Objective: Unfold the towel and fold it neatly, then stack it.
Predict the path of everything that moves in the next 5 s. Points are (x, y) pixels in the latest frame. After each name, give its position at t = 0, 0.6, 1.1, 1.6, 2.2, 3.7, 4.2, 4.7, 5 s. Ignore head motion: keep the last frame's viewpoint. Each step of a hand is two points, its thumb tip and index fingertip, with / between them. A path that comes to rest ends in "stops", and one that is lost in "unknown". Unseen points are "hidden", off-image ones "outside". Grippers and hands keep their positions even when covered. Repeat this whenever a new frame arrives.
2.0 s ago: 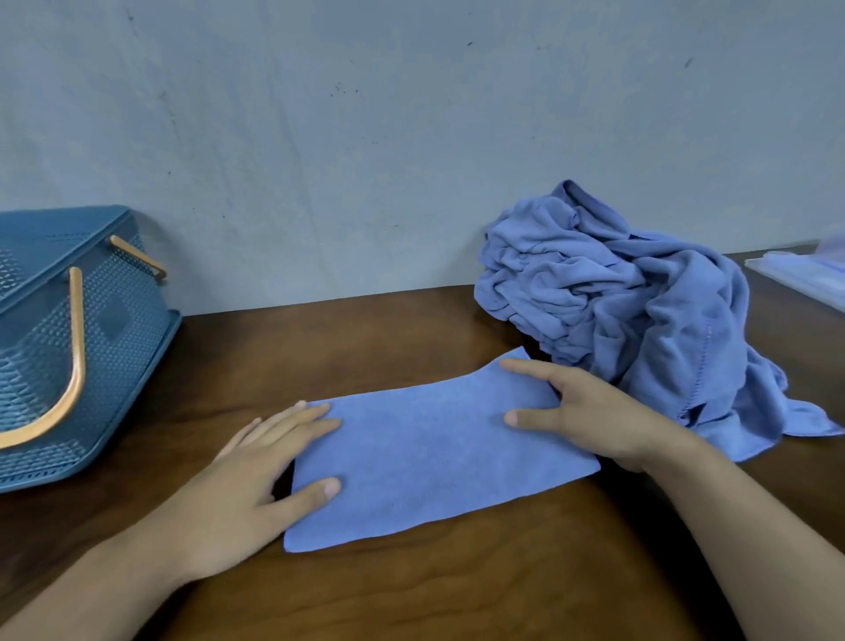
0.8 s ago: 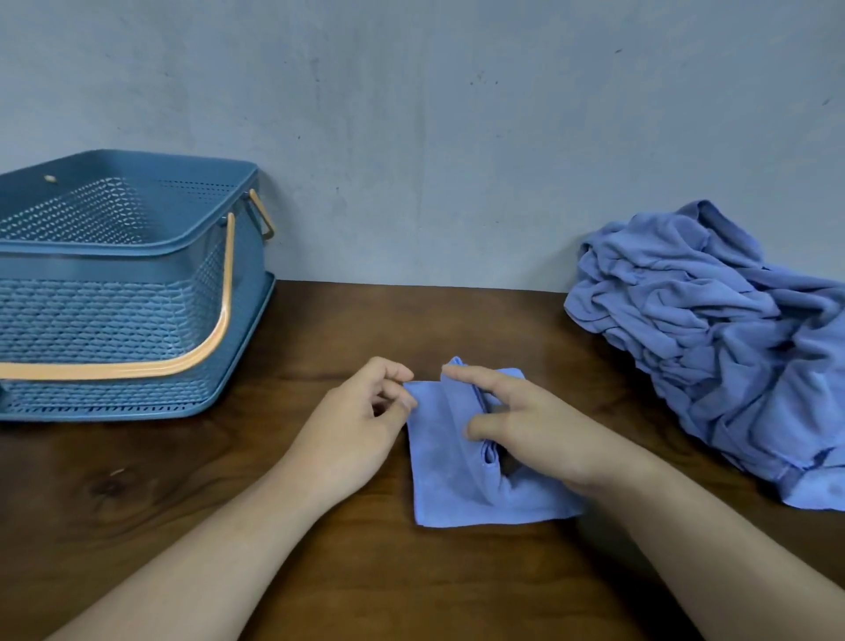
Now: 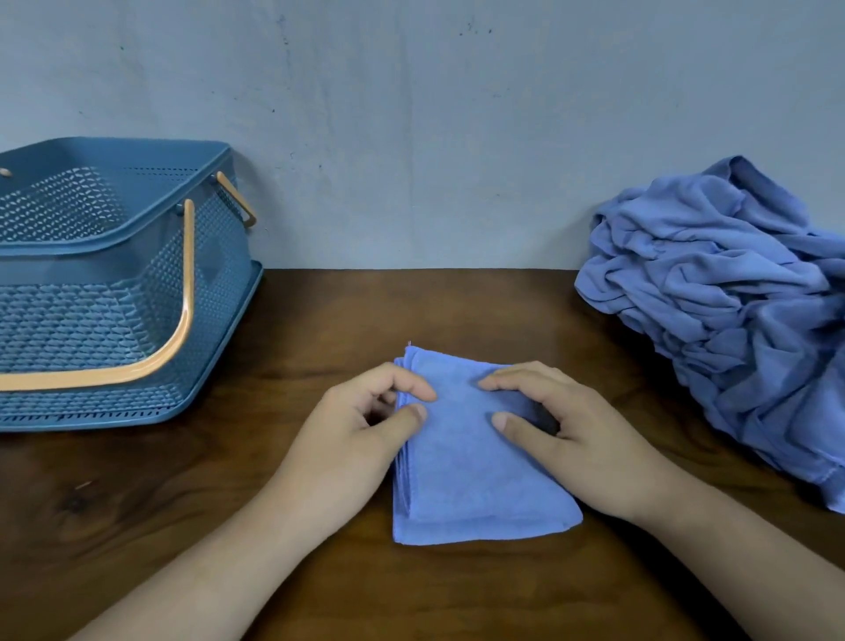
blue microfiber towel: (475, 452) (466, 459) (468, 457) (451, 454) (377, 345) (307, 291) stops
blue Yoga Fitness towel: hidden hidden hidden hidden hidden hidden hidden (722, 221) (704, 153)
left hand: (420, 411)/(432, 402) (459, 475)/(452, 388) (424, 423)/(403, 360) (376, 378)/(371, 347) (266, 351)/(285, 338) (323, 372)/(355, 362) (590, 303)/(588, 302) (741, 210)/(729, 202) (678, 58)/(682, 73)
right hand: (495, 418)/(479, 389) (468, 506)/(446, 395) (470, 511)/(448, 397) (431, 450)/(419, 384) (313, 365)/(327, 317) (488, 327)/(476, 296) (602, 383)/(587, 334) (609, 374)/(592, 330) (610, 370)/(593, 329)

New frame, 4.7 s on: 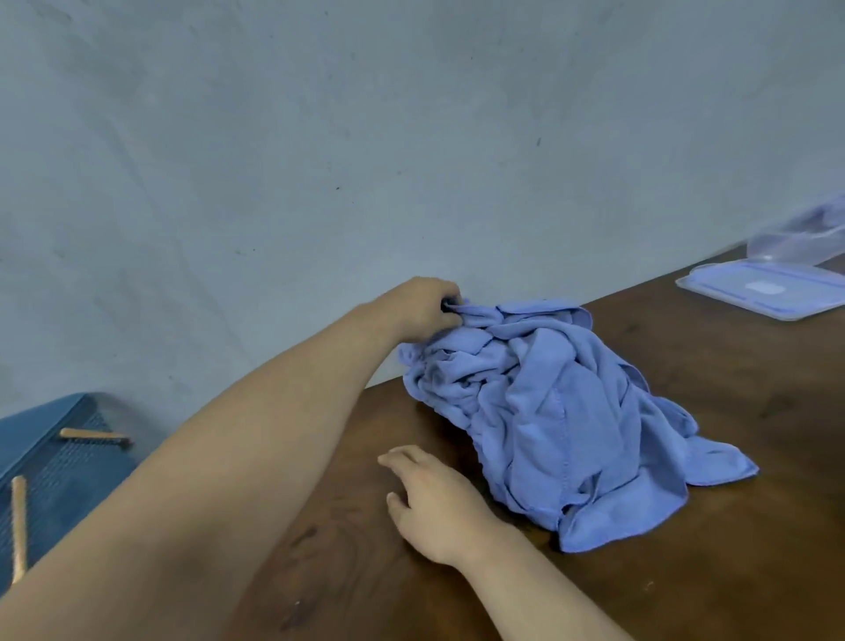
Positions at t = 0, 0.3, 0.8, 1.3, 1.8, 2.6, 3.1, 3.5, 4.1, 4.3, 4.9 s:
blue Yoga Fitness towel: (456, 324) (394, 299) (307, 511) (367, 592) (348, 587) (354, 628) (358, 603) (363, 603) (375, 575) (346, 590) (323, 638)
left hand: (459, 315)/(458, 307) (338, 255)/(347, 261) (285, 515)/(270, 501) (284, 511)/(296, 526) (269, 532)/(286, 484) (267, 570)/(244, 573) (295, 505)/(300, 492) (305, 499)/(324, 484) (331, 472)/(328, 448) (305, 567)/(320, 561) (263, 636)/outside
right hand: (391, 487)/(380, 449) (389, 485)/(377, 450) (394, 471)/(381, 457) (378, 462)/(370, 458) (370, 526)/(352, 476) (369, 483)/(398, 506) (373, 498)/(354, 478) (334, 539)/(333, 547) (365, 523)/(348, 501) (368, 539)/(359, 501) outside

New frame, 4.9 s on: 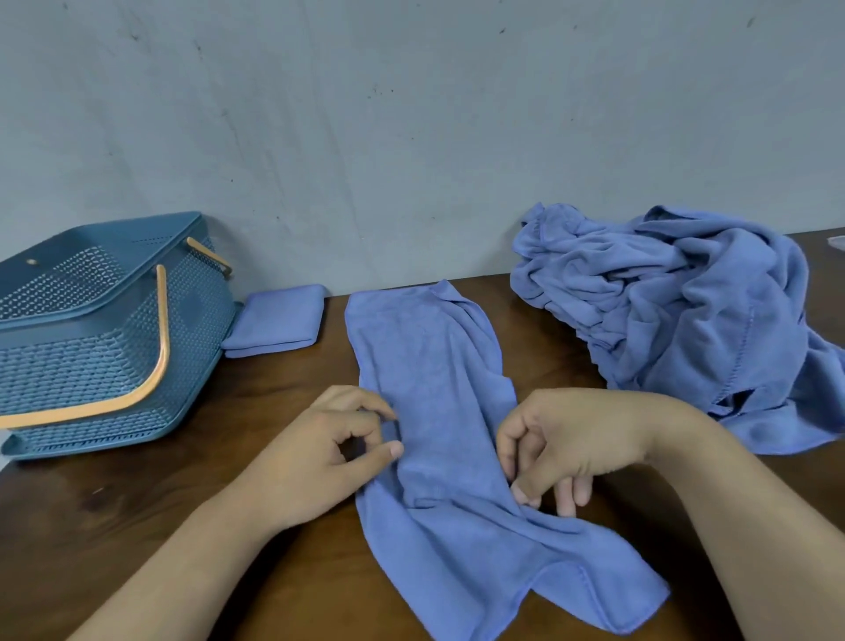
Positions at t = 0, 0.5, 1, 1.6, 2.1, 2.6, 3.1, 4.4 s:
blue Yoga Fitness towel: (456, 463) (447, 470) (428, 470) (438, 470) (438, 439) (441, 428) (430, 435) (428, 490)
left hand: (398, 448)/(370, 469) (392, 488)/(330, 514) (360, 445)/(288, 495) (426, 493)/(420, 412) (407, 325)/(392, 305) (395, 319)/(369, 299) (366, 317)/(374, 319) outside
right hand: (518, 496)/(514, 481) (515, 457)/(554, 475) (489, 443)/(520, 460) (471, 421)/(469, 422) (457, 323)/(459, 308) (447, 307)/(455, 281) (459, 330)/(458, 317) (587, 593)/(588, 616)

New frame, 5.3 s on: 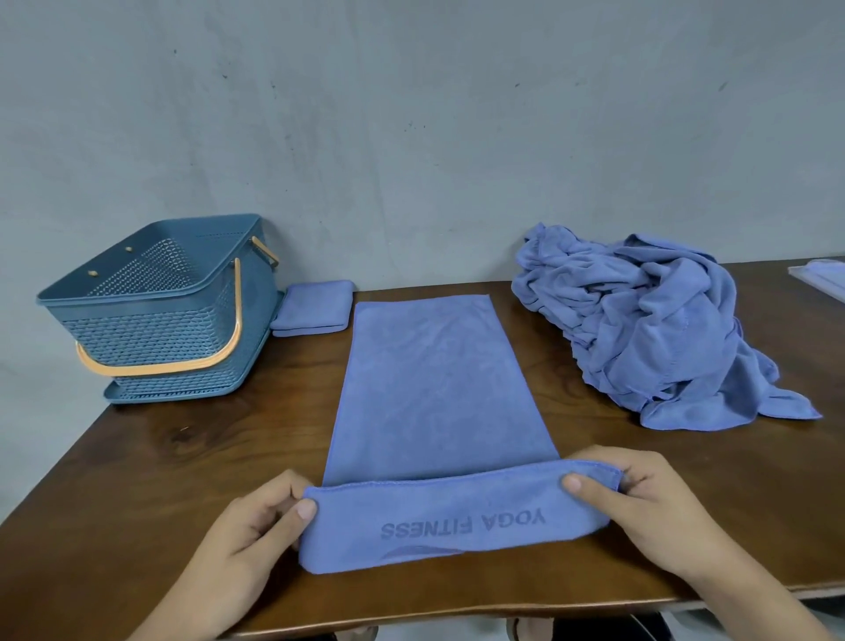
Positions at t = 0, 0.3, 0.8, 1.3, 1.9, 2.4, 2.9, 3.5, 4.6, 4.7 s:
blue Yoga Fitness towel: (442, 436) (438, 416) (431, 391) (442, 431) stops
left hand: (312, 501)/(313, 518) (318, 425)/(320, 451) (388, 321)/(387, 307) (435, 398)/(427, 358) (371, 369)/(367, 347) (347, 391)/(361, 382) (352, 368)/(342, 373) (365, 362)/(374, 353) (374, 364)/(361, 339) (374, 363)/(360, 339)
right hand: (568, 474)/(552, 482) (550, 392)/(515, 400) (459, 314)/(460, 299) (444, 396)/(441, 358) (491, 360)/(490, 336) (511, 383)/(504, 377) (509, 352)/(520, 359) (504, 359)/(492, 340) (508, 347)/(493, 332) (508, 346)/(496, 328)

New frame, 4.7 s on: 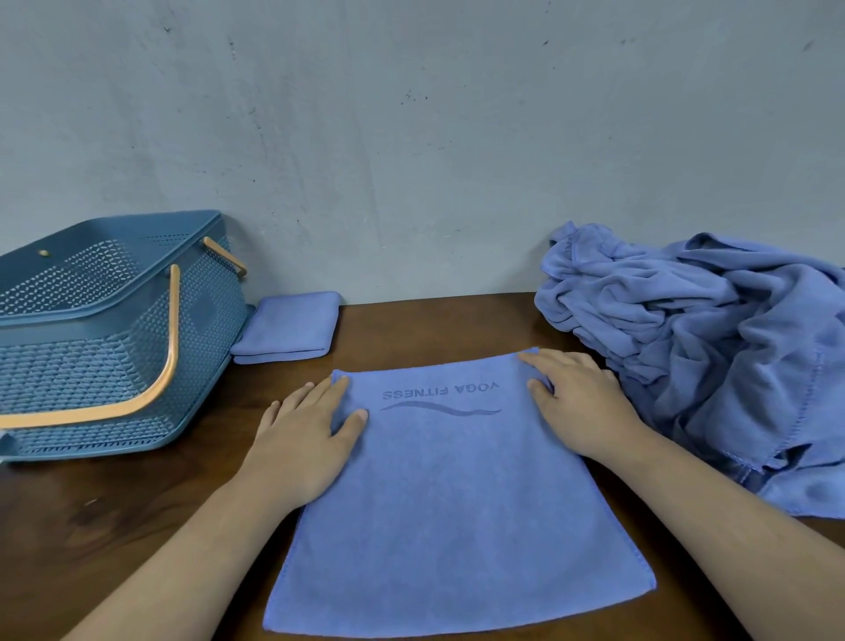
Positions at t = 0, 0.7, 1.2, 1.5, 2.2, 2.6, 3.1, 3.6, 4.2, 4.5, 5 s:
blue Yoga Fitness towel: (452, 497) (450, 497) (451, 486) (452, 491) (449, 492) (449, 491) (450, 484) (455, 486) (445, 445) (440, 409) (439, 420)
left hand: (359, 404)/(344, 369) (385, 432)/(375, 382) (416, 455)/(412, 403) (426, 554)/(418, 466) outside/(467, 627) (461, 599)/(453, 610) (473, 601)/(463, 582) (312, 610)/(336, 593) (308, 446)/(314, 472) (332, 364)/(349, 375) (335, 399)/(354, 377)
right hand: (537, 379)/(520, 354) (503, 413)/(499, 366) (489, 460)/(482, 397) (517, 564)/(505, 470) (531, 640)/(509, 606) (519, 640)/(516, 598) (549, 600)/(524, 560) (613, 568)/(594, 545) (572, 430)/(564, 411) (527, 338)/(539, 307) (542, 384)/(519, 366)

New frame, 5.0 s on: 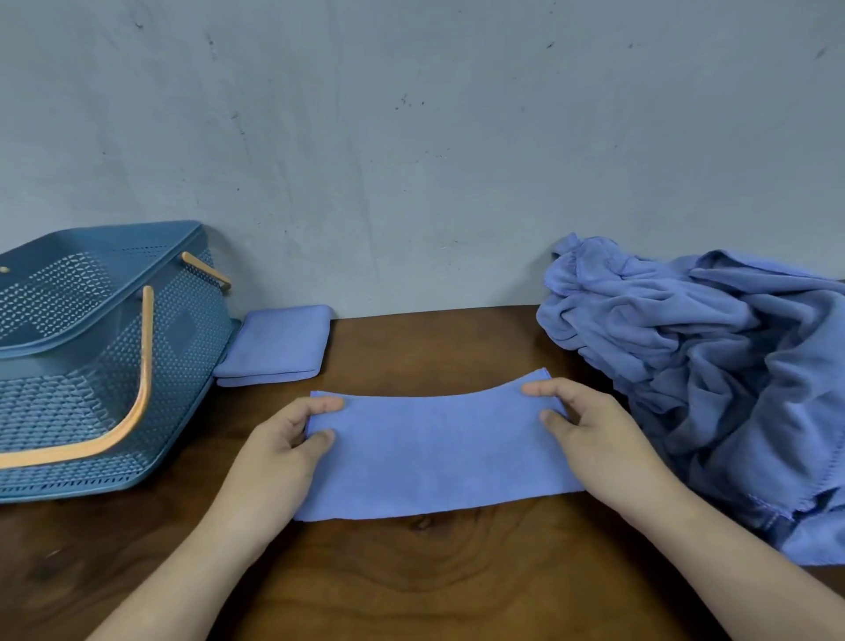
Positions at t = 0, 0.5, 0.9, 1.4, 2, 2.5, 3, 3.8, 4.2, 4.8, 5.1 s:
blue Yoga Fitness towel: (438, 452) (436, 455) (437, 455) (435, 457) (437, 489) (460, 495) (456, 495) (480, 487) (473, 486) (446, 497) (427, 492)
left hand: (327, 430)/(346, 407) (345, 438)/(348, 388) (361, 430)/(358, 391) (399, 481)/(384, 407) (378, 458)/(367, 435) (452, 526)/(471, 462) (455, 528)/(472, 460) (466, 529)/(484, 462) (464, 532)/(500, 485) (316, 524)/(339, 474) (323, 536)/(338, 470)
right hand: (549, 412)/(524, 392) (543, 409)/(523, 386) (507, 404)/(504, 369) (487, 460)/(494, 394) (498, 474)/(496, 419) (517, 451)/(536, 444) (541, 455)/(543, 394) (561, 451)/(534, 391) (541, 484)/(520, 397) (533, 462)/(514, 406) (486, 408)/(451, 374)

